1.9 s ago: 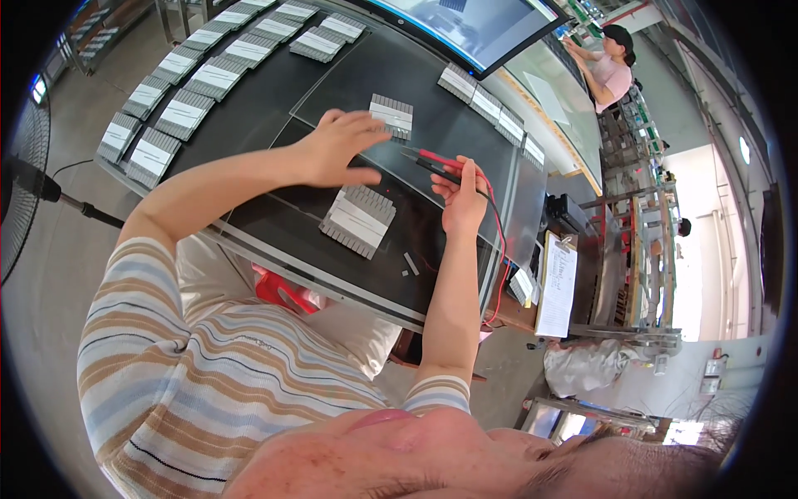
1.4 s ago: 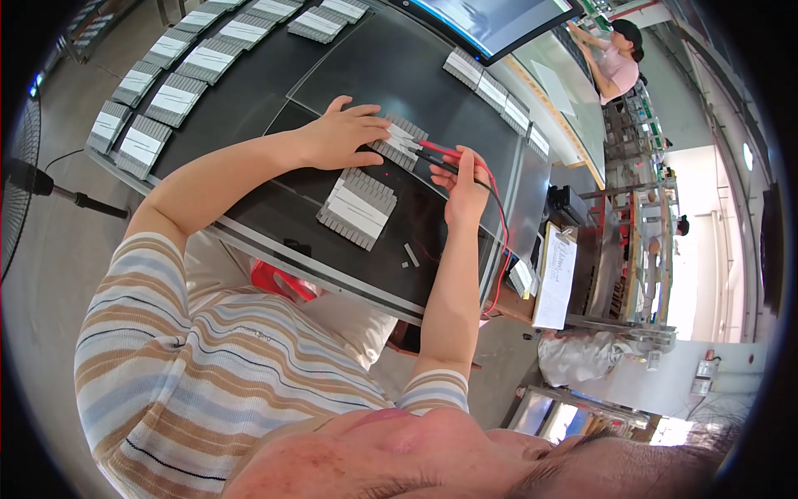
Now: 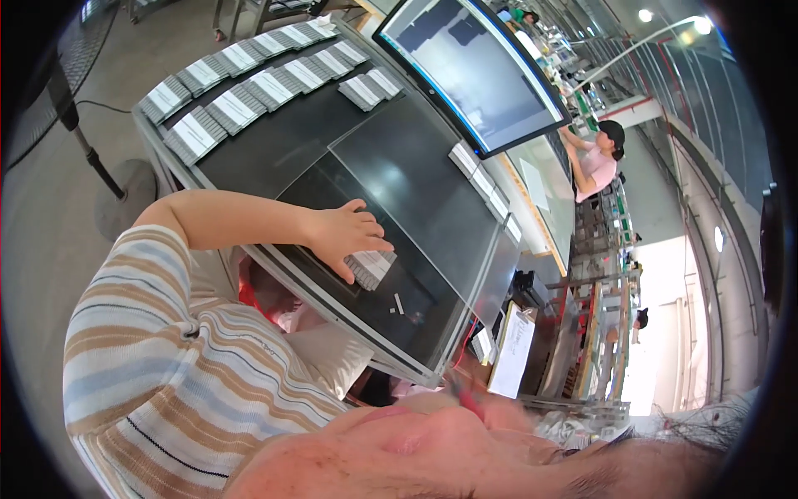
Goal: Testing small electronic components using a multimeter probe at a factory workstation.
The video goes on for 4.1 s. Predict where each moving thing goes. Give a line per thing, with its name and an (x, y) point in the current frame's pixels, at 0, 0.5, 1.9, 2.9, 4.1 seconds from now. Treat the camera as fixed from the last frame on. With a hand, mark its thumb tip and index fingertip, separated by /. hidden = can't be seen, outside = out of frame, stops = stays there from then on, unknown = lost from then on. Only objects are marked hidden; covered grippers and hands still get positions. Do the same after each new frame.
red and black multimeter probes: (469, 397) hidden (361, 349) (366, 338) (390, 326)
gray ribbed component with white band: (370, 264) (364, 272) (326, 309) (337, 179) (341, 111)
stack of gray ribbed components: (369, 269) (364, 275) (321, 315) (336, 185) (341, 115)
left hand: (347, 280)/(388, 249) (340, 285)/(385, 255) (297, 322)/(351, 296) (307, 191)/(363, 162) (312, 114)/(337, 110)
right hand: (507, 339)/(493, 327) (472, 387)/(462, 369) (397, 352)/(370, 342) (406, 350)/(384, 335) (433, 343)/(413, 330)

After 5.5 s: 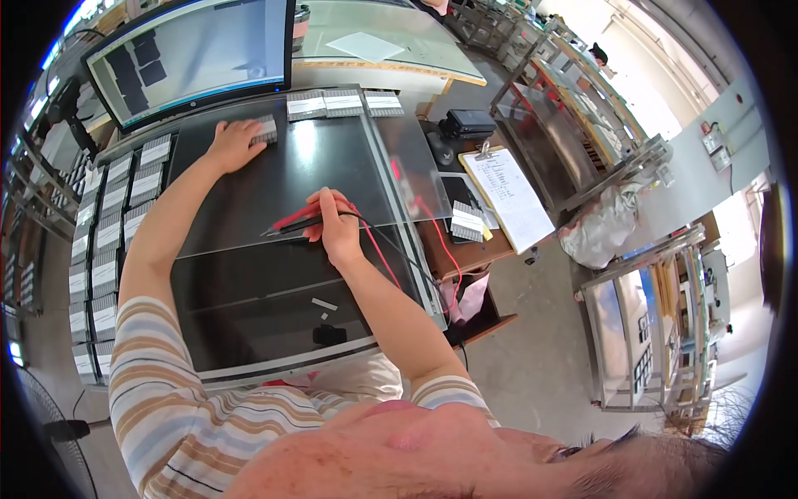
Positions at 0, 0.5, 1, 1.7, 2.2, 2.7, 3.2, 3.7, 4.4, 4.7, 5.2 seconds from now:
red and black multimeter probes: (299, 221) (318, 191) (308, 208) (315, 203) (314, 203) (331, 206) (343, 195) (366, 188) (366, 188) (358, 188) (317, 218)
stack of gray ribbed components: (263, 130) (249, 196) (237, 189) stops
gray ribbed component with white band: hidden hidden (254, 236) (251, 218) (255, 228) (249, 224) (263, 246) (315, 214) (316, 214) (278, 271) (232, 306)
left hand: (260, 149)/(257, 128) (248, 219)/(247, 171) (263, 253)/(254, 203) (257, 231)/(247, 184) (265, 242)/(255, 191) (265, 242)/(249, 193) (274, 261)/(269, 209) (317, 230)/(321, 180) (321, 233)/(322, 181) (285, 290)/(284, 230) (249, 266)/(250, 221)
right hand: (326, 189)/(309, 204) (343, 179)/(331, 178) (337, 184)/(323, 189) (346, 180)/(330, 185) (344, 179)/(328, 185) (360, 176)/(346, 188) (374, 171)/(358, 180) (396, 166)/(380, 174) (394, 166)/(378, 177) (391, 168)/(372, 175) (339, 187)/(325, 198)

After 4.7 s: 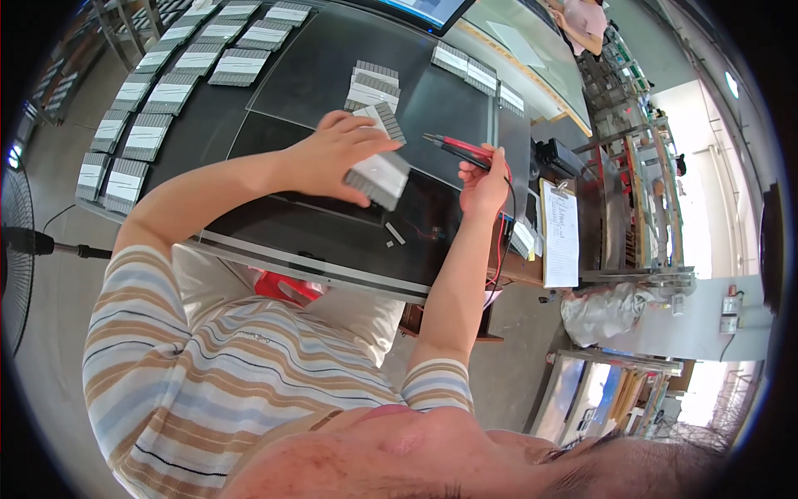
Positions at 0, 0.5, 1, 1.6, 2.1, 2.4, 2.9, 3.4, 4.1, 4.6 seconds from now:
red and black multimeter probes: (465, 151) (419, 154) (432, 150) (418, 146) (416, 146) (417, 147) (440, 149) (453, 147) (454, 147) (440, 149)
gray ribbed component with white band: (379, 177) (313, 185) (313, 185) (313, 185) (313, 185) (313, 185) (313, 185) (313, 185) hidden hidden
gray ribbed component with white band: (380, 122) (380, 122) (372, 131) (360, 137) (361, 137) (361, 135) (378, 143) (367, 160) (309, 191) (308, 194)
left hand: (359, 200)/(394, 146) (332, 160)/(362, 120) (352, 148)/(392, 114) (345, 154)/(357, 121) (338, 152)/(345, 135) (343, 153)/(353, 129) (369, 168)/(404, 130) (379, 152)/(402, 129) (335, 168)/(352, 159) (355, 118)/(378, 76)
right hand: (503, 152)/(484, 148) (456, 140)/(435, 142) (471, 141)/(449, 142) (455, 137)/(434, 137) (450, 137)/(433, 136) (453, 138)/(434, 137) (483, 144)/(462, 144) (494, 148)/(474, 143) (495, 149)/(476, 142) (480, 143)/(458, 142)

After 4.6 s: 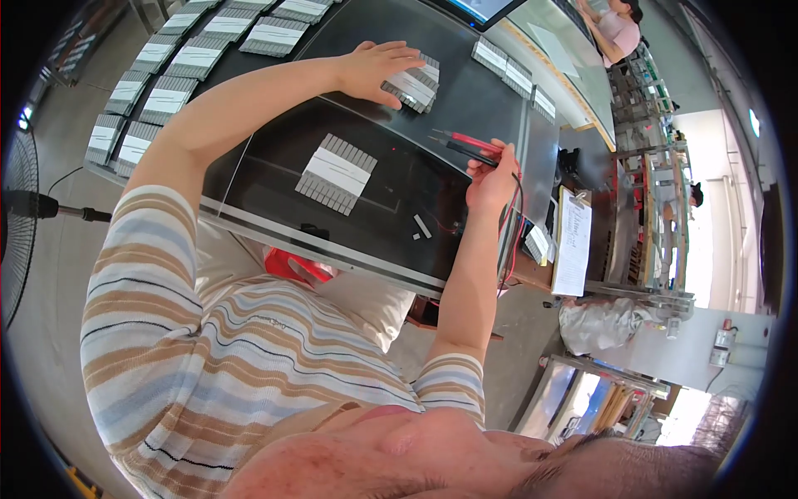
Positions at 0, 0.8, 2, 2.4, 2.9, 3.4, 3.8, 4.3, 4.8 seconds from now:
red and black multimeter probes: (474, 147) (447, 139) (445, 139) (449, 138) (473, 136) (512, 106) (430, 120) (436, 121) (439, 120)
gray ribbed component with white band: (411, 84) (401, 125) (335, 174) (335, 174) (335, 174) (335, 174) (335, 174) (335, 174) hidden
gray ribbed component with white band: hidden (421, 68) (418, 71) (424, 79) (415, 92) (382, 115) (381, 115) (378, 118) (337, 176)
left hand: (392, 103)/(421, 64) (384, 142)/(413, 97) (408, 83)/(425, 41) (404, 96)/(429, 57) (393, 111)/(419, 67) (362, 133)/(386, 86) (361, 134)/(386, 86) (355, 137)/(381, 89) (330, 173)/(365, 120)
right hand: (514, 148)/(493, 143) (482, 136)/(466, 133) (481, 138)/(466, 130) (485, 137)/(468, 130) (507, 146)/(494, 136) (542, 109)/(526, 105) (468, 113)/(450, 113) (473, 118)/(456, 114) (478, 117)/(459, 114)

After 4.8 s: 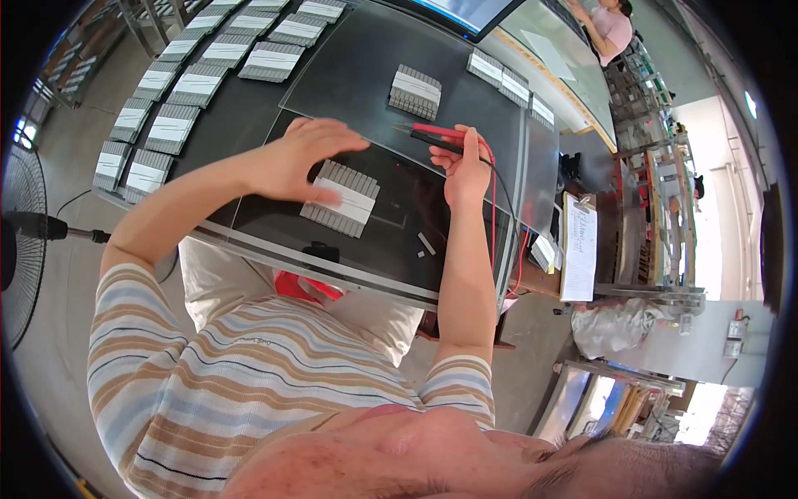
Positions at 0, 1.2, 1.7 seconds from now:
gray ribbed component with white band: (415, 90) (394, 125) (386, 133)
left hand: (332, 198)/(363, 143) (371, 139)/(398, 93) (362, 151)/(385, 104)

